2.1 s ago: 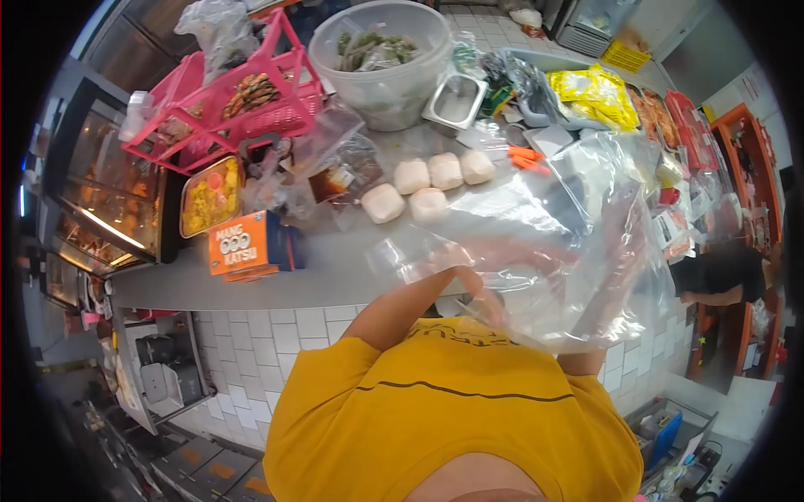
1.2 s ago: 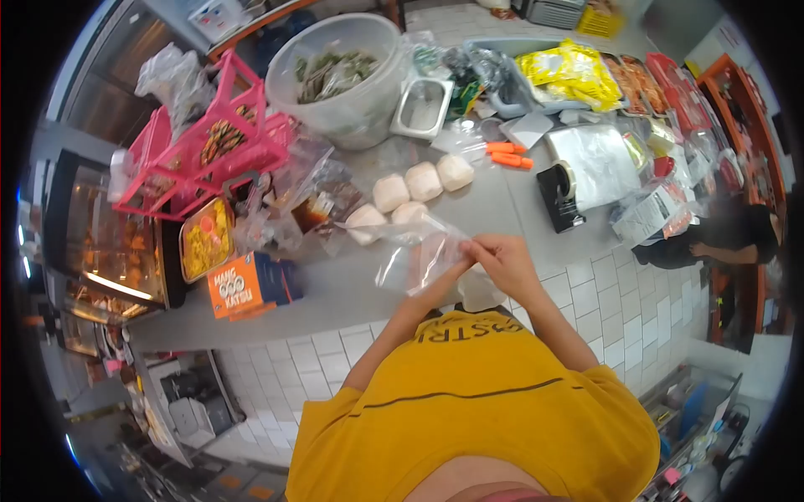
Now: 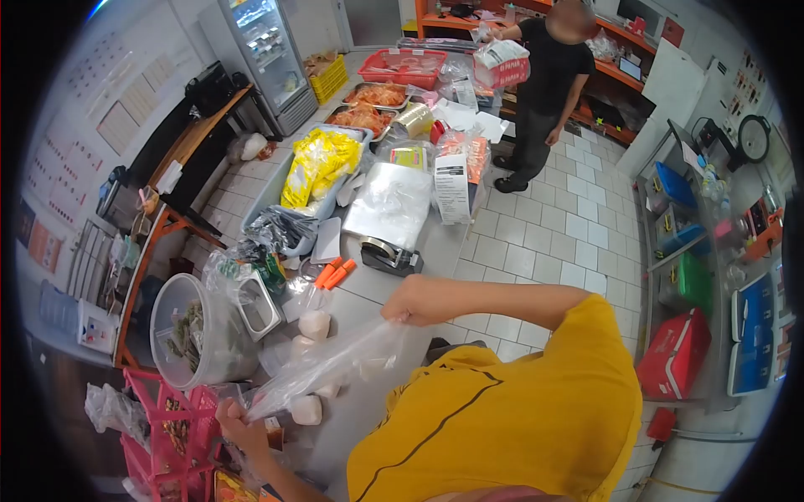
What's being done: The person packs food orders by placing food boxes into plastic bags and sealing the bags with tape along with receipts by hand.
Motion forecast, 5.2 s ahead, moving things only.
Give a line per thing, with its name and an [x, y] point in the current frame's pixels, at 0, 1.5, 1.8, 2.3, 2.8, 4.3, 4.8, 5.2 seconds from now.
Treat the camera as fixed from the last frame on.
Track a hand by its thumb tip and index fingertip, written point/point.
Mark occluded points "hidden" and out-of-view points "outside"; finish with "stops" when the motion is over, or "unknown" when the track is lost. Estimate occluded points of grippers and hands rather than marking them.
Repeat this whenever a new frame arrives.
clear plastic bag: [324, 364] [361, 349] [358, 366] [368, 341] [364, 333] stops
bagged red food box with receipt: [502, 63] [502, 63] [464, 76] [462, 94] [448, 76] [413, 109] [407, 113] [408, 120]
left hand: [259, 399]/[242, 389] [365, 379]/[349, 364] [367, 348]/[354, 343] [368, 289]/[353, 285] [452, 124]/[440, 116] [435, 168]/[401, 145] [435, 170]/[408, 144] [439, 173]/[419, 149]
right hand: [399, 331]/[395, 332] [378, 365]/[366, 366] [477, 88]/[472, 87] [464, 79]/[469, 83] [462, 37]/[469, 48] [427, 68]/[425, 78] [437, 73]/[434, 75] [445, 82]/[434, 79]

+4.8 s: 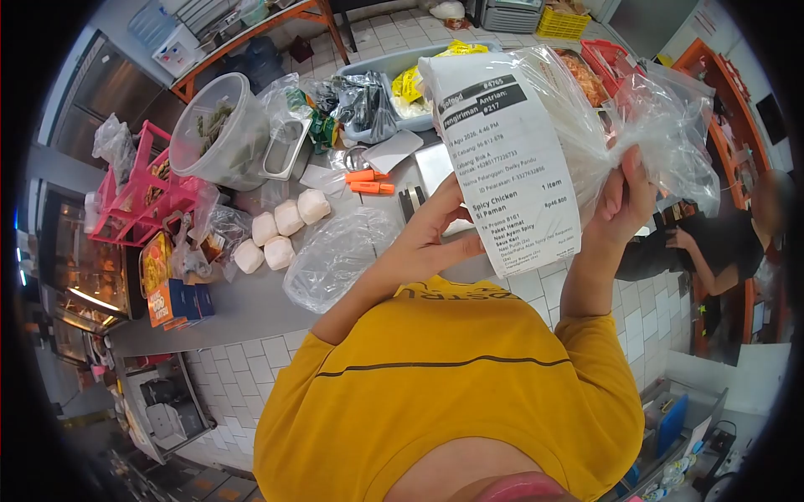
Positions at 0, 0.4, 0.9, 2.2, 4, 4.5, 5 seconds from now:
bagged red food box with receipt: [515, 157] [516, 163] [532, 169] [705, 277] [687, 161] hidden hidden
left hand: [484, 245]/[494, 183] [485, 252]/[500, 200] [497, 256]/[516, 213] [453, 159]/[457, 154] [394, 240]/[386, 233] [321, 263]/[316, 259] [330, 283]/[319, 267]
right hand: [628, 146]/[621, 141] [626, 165]/[620, 143] [640, 176]/[621, 159] [736, 321]/[728, 324] [704, 164]/[701, 168] [659, 118]/[661, 111] [356, 261]/[334, 251]

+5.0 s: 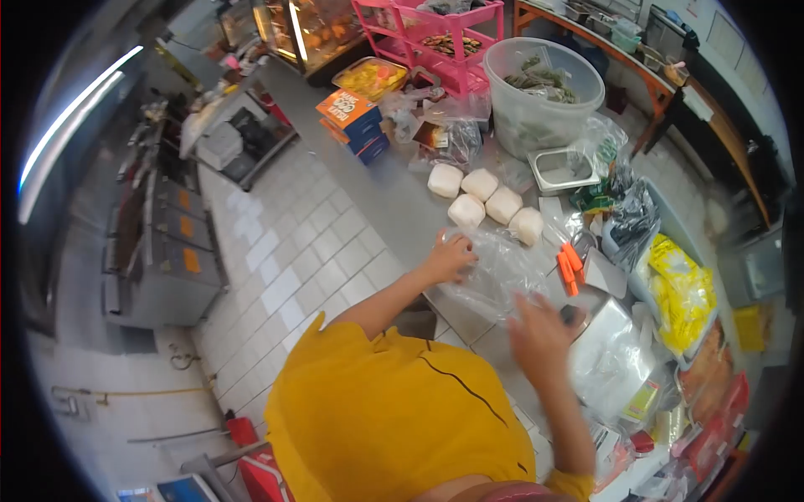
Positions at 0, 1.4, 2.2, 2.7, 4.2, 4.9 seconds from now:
clear plastic bag: [492, 274] [402, 216] [416, 225] [419, 212] [428, 206] [381, 167]
orange Mang Katsu box: [345, 109] [387, 185] [402, 205] [413, 206] [413, 206] hidden
pair of stacked orange Mang Katsu boxes: [364, 141] [364, 141] [364, 141] [362, 134] [340, 137] [398, 195]
left hand: [464, 280]/[475, 262] [363, 208]/[384, 179] [390, 213]/[406, 198] [377, 202]/[388, 184] [364, 188]/[384, 189] [329, 143]/[342, 113]
right hand: [522, 326]/[523, 303] [385, 204]/[389, 166] [445, 222]/[436, 227] [336, 128]/[351, 100] [310, 139]/[337, 89] [376, 197]/[386, 178]

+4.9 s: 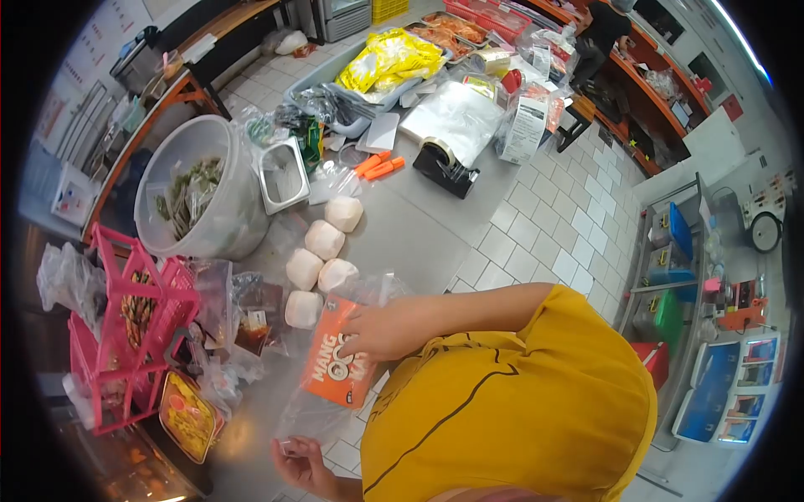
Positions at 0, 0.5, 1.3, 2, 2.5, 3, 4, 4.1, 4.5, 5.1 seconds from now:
clear plastic bag: [329, 370] [397, 261] [395, 209] [403, 198] [403, 198] [403, 198] [403, 198] [403, 198] [405, 263] [395, 236]
pair of stacked orange Mang Katsu boxes: [343, 353] [401, 268] [413, 234] stops
clear plastic glove: hidden hidden [368, 87] [397, 64] [295, 162] [286, 197] [353, 136] [367, 144] hidden hidden
clear plastic glove: hidden hidden hidden hidden [365, 95] [373, 64] [346, 127] [364, 140] hidden hidden
left hand: [312, 444]/[265, 435] [377, 342]/[283, 339] [397, 285]/[338, 272] [393, 69]/[354, 44] [297, 164]/[283, 172] [289, 209]/[277, 210] [374, 172]/[359, 162] [393, 186]/[383, 162] [410, 306]/[390, 297] [429, 210]/[400, 197]
right hand: [375, 362]/[345, 357] [466, 219]/[453, 218] [375, 81]/[378, 81] [420, 66]/[395, 44] [372, 93]/[375, 94] [389, 46]/[394, 46] [409, 102]/[364, 94] [396, 166]/[361, 161] [407, 304]/[397, 306] [438, 212]/[395, 198]

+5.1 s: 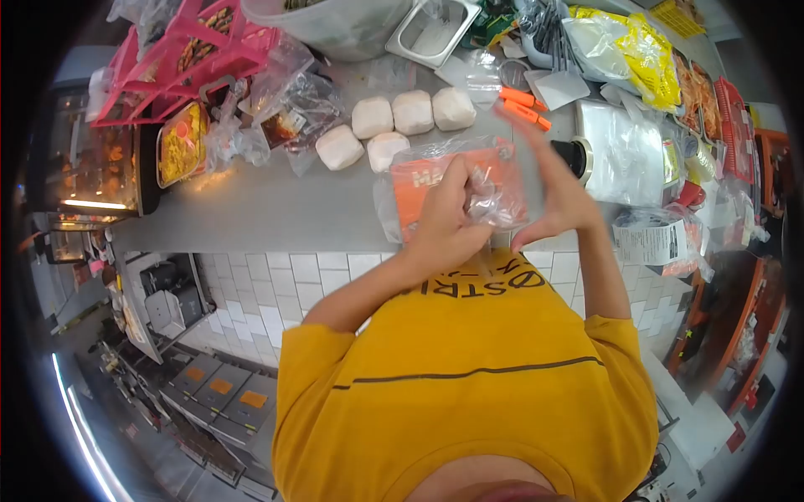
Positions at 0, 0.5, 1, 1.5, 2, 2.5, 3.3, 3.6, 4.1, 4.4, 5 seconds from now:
clear plastic bag: [459, 191] [466, 208] [582, 82] [634, 134] [505, 160] [478, 175] [471, 183] [471, 188] [468, 176] [468, 177] [470, 182]
pair of stacked orange Mang Katsu boxes: [455, 191] [477, 208] [578, 78] [630, 119] [517, 176] [476, 178] stops
left hand: [497, 225]/[491, 182] [341, 212]/[337, 170] [410, 121]/[418, 108] [582, 131]/[579, 128] [403, 105]/[417, 105] [460, 200]/[456, 180] [452, 193]/[453, 170] [449, 200]/[459, 183] [456, 192]/[461, 171] [461, 168]/[461, 163] [462, 168]/[460, 161]
right hand: [498, 243]/[480, 185] [467, 257]/[489, 246] [712, 72]/[716, 52] unknown

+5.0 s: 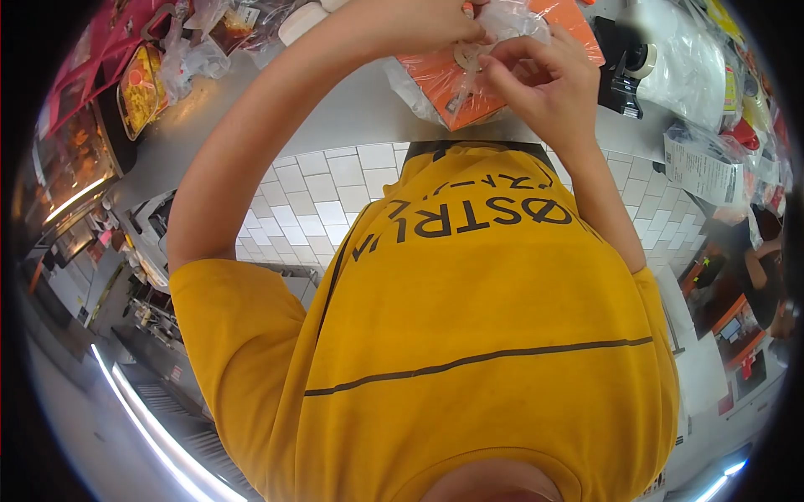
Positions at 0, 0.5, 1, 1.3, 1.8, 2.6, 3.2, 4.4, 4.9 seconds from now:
clear plastic bag: [492, 53] [519, 40] [509, 52] [505, 59] [508, 67] [519, 69] [490, 65] [470, 55] [458, 44]
left hand: [483, 29]/[477, 20] [451, 51]/[459, 38] [426, 77]/[426, 33] [427, 103]/[411, 92] [447, 117]/[434, 94] [478, 61]/[450, 52] [430, 82]/[465, 49] [430, 84]/[418, 76] [387, 46]/[399, 44]
right hand: [492, 63]/[501, 56] [487, 72]/[499, 54] [467, 86]/[483, 81] [477, 80]/[486, 65] [494, 79]/[510, 28] [490, 80]/[481, 38] [465, 72]/[476, 29] [526, 22]/[530, 8] [487, 52]/[517, 58]

